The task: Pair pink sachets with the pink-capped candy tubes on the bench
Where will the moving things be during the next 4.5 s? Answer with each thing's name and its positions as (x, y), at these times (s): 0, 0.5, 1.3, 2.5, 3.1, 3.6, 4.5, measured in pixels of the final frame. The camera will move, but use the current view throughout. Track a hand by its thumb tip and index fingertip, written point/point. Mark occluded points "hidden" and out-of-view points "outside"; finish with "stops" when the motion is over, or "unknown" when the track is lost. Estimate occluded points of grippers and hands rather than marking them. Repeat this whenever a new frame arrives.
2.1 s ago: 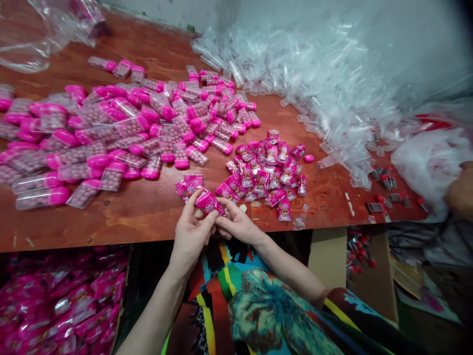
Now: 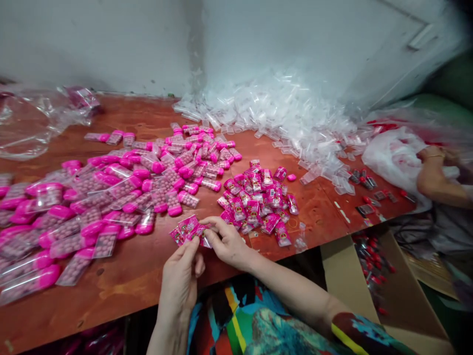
pink-capped candy tube: (211, 184) (211, 184) (211, 247) (213, 247) (207, 243) (231, 224) hidden
pink printed sachet: (200, 235) (189, 235) (187, 239) (198, 242) (201, 241) (226, 222) hidden
left hand: (206, 234)/(198, 256) (192, 234)/(184, 250) (185, 230)/(177, 250) (213, 239)/(210, 257) (219, 243)/(215, 260) (212, 246)/(210, 251) (187, 233)/(190, 255)
right hand: (200, 233)/(195, 230) (207, 199)/(197, 197) (208, 248)/(207, 232) (206, 256)/(204, 235) (212, 248)/(209, 235) (232, 229)/(232, 210) (195, 248)/(197, 251)

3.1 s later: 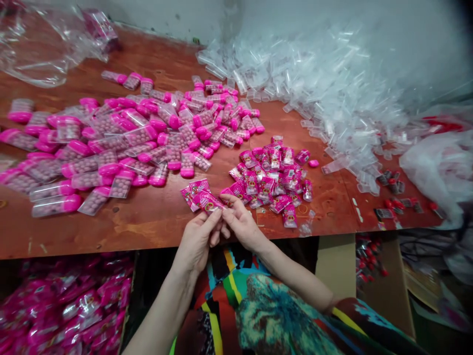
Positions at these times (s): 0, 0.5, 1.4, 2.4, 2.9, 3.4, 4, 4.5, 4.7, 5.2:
pink-capped candy tube: (215, 205) (240, 193) hidden hidden hidden hidden hidden hidden hidden hidden
pink printed sachet: (208, 202) (236, 190) hidden hidden hidden hidden hidden hidden hidden hidden
pink-capped candy tube: hidden hidden hidden hidden hidden hidden hidden (219, 181) (218, 197) (218, 204)
pink printed sachet: hidden hidden (200, 202) (204, 201) (208, 192) (200, 195) (190, 204) (190, 201) (190, 201) (197, 201)
left hand: (227, 207)/(219, 223) (219, 209)/(215, 214) (196, 192)/(195, 213) (220, 201)/(208, 222) (206, 190)/(196, 210) (199, 190)/(191, 206) (188, 198)/(177, 215) (180, 190)/(169, 208) (183, 191)/(175, 207) (195, 191)/(188, 208)
right hand: (218, 210)/(216, 200) (242, 198)/(243, 181) (200, 209)/(201, 213) (210, 202)/(206, 194) (235, 139)/(235, 139) (227, 151)/(222, 147) (221, 164)/(218, 155) (212, 182)/(208, 166) (216, 189)/(207, 180) (207, 214)/(207, 192)

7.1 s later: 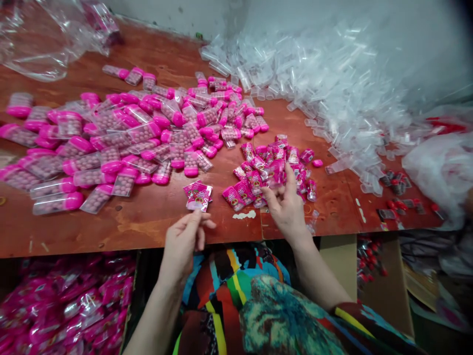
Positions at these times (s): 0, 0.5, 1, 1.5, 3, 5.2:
left hand: (210, 205)/(209, 217) (191, 200)/(192, 217) (206, 196)/(200, 212) (209, 197)/(201, 213) unknown
right hand: (256, 188)/(265, 168) (203, 205)/(201, 209) (207, 209)/(201, 209) (201, 201)/(208, 187) unknown

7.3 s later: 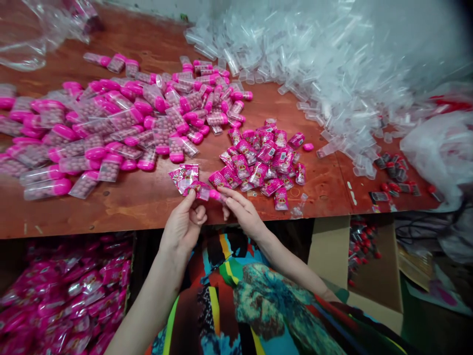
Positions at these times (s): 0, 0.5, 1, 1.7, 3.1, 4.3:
pink-capped candy tube: (220, 198) (214, 202) (209, 199) (214, 191) hidden hidden
left hand: (201, 185)/(193, 197) (210, 183)/(202, 202) (214, 190)/(205, 210) (222, 191)/(213, 206) (195, 187)/(194, 184) (200, 193)/(196, 185)
right hand: (221, 198)/(211, 190) (208, 214)/(208, 194) (211, 207)/(208, 192) (208, 201)/(208, 186) (227, 116)/(221, 114) (196, 183)/(210, 175)

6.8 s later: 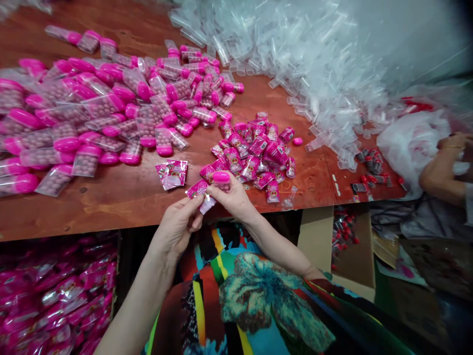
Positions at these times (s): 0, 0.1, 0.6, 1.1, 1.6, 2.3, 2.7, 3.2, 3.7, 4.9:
pink-capped candy tube: (221, 180) (221, 182) (222, 189) (214, 196) (213, 198) (202, 197) (204, 193) (210, 189) hidden hidden
pink printed sachet: (200, 193) (200, 194) (191, 194) (189, 192) (188, 188) (184, 185) (194, 190) (203, 186) hidden hidden
left hand: (211, 195)/(201, 208) (214, 196)/(203, 208) (201, 185)/(189, 204) (195, 183)/(186, 199) (203, 187)/(195, 205) (201, 187)/(196, 209) (212, 194)/(208, 210) (217, 189)/(214, 210) (168, 184)/(167, 184) (166, 179)/(159, 178)
right hand: (197, 188)/(208, 178) (195, 190)/(207, 179) (215, 184)/(218, 179) (207, 198)/(204, 183) (201, 209)/(211, 185) (202, 205)/(202, 188) (200, 198)/(202, 184) (202, 197)/(204, 186) (180, 192)/(179, 170) (177, 172)/(176, 158)

